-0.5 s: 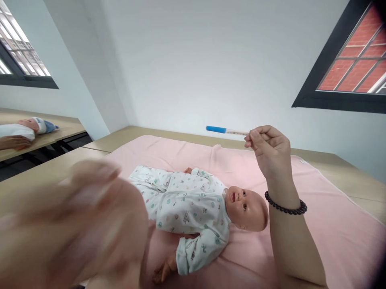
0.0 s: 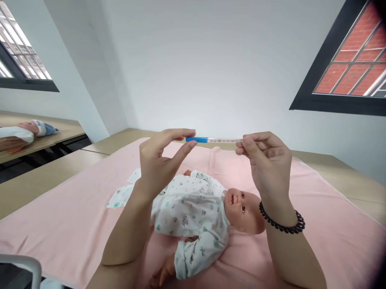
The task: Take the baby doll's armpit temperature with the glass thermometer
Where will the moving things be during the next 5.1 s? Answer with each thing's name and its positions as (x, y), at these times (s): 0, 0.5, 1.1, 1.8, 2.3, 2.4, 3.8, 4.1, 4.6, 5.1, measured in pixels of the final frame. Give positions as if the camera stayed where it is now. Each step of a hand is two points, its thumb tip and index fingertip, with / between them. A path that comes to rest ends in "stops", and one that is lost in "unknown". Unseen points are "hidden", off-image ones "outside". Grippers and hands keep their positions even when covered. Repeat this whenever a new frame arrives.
glass thermometer with blue end: (214, 140) (209, 142) (230, 159) (230, 172) (230, 173) stops
white patterned baby shirt: (193, 215) (193, 215) (193, 215) (193, 215) (203, 218) (202, 218) (197, 217) stops
left hand: (195, 144)/(195, 136) (188, 142)/(190, 137) (210, 190)/(215, 186) (218, 198)/(213, 198) (215, 195)/(216, 199) (215, 196)/(216, 200) (197, 199)/(196, 197) (196, 198)/(198, 199) (198, 195)/(200, 196) (199, 195)/(201, 197)
right hand: (244, 140)/(245, 140) (241, 144)/(243, 145) (239, 159)/(243, 159) (237, 173)/(238, 173) (239, 175)/(238, 176) (239, 171)/(236, 172) (222, 206)/(214, 210) (222, 209)/(217, 205) (223, 214)/(224, 216) unknown

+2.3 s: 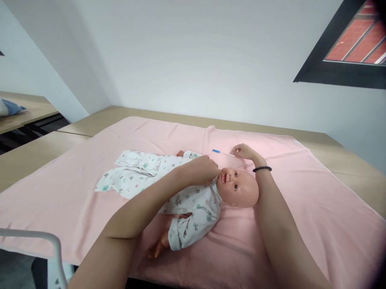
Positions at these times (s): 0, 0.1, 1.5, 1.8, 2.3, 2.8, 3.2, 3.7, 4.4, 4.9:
white patterned baby shirt: (193, 201) (192, 201) (186, 200) (186, 200) (187, 200) (189, 200) (186, 199) (184, 198) (186, 199) (187, 199)
left hand: (208, 175)/(208, 179) (207, 176)/(208, 180) (189, 180)/(188, 178) (188, 180)/(190, 180) (190, 176)/(192, 177) (191, 176)/(193, 178) (177, 180)/(182, 177) (171, 180)/(172, 179) (176, 177)/(175, 180) (169, 182)/(167, 188)
right hand: (233, 154)/(231, 155) (232, 151)/(230, 151) (214, 186)/(207, 190) (214, 189)/(209, 185) (215, 195)/(216, 196) unknown

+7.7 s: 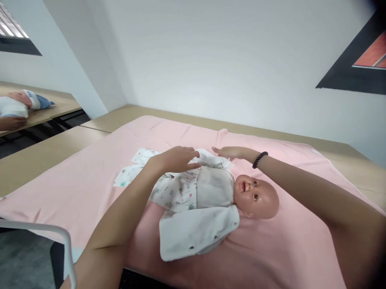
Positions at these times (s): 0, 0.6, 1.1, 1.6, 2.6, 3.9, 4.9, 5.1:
white patterned baby shirt: (200, 211) (200, 211) (199, 212) (197, 208) (202, 205) (202, 199) stops
left hand: (201, 165)/(199, 161) (192, 155)/(190, 147) (178, 162)/(191, 157) (181, 198)/(194, 189) (201, 196)/(183, 192) (202, 153)/(201, 162) (202, 155)/(196, 162) (202, 155)/(196, 162)
right hand: (210, 151)/(218, 160) (210, 166)/(214, 163) (216, 185)/(200, 173) (222, 265)/(208, 246) (208, 183)/(207, 176) (226, 161)/(218, 162) (232, 158)/(216, 170) (232, 156)/(219, 167)

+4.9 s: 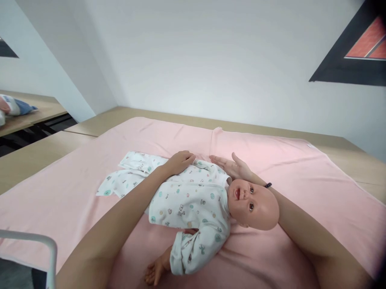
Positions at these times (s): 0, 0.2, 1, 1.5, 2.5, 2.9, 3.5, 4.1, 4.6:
right hand: (226, 158)/(209, 172) (226, 156)/(212, 168) (222, 161)/(209, 172) (227, 159)/(211, 170) (228, 154)/(213, 164) unknown

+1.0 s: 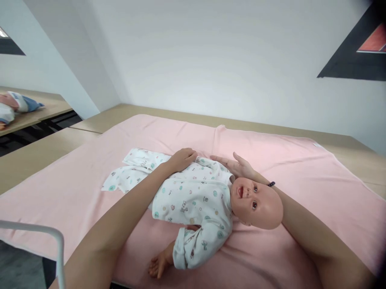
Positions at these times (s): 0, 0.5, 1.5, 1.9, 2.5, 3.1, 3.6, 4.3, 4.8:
right hand: (225, 158)/(212, 169) (230, 156)/(214, 167) (231, 151)/(216, 161) unknown

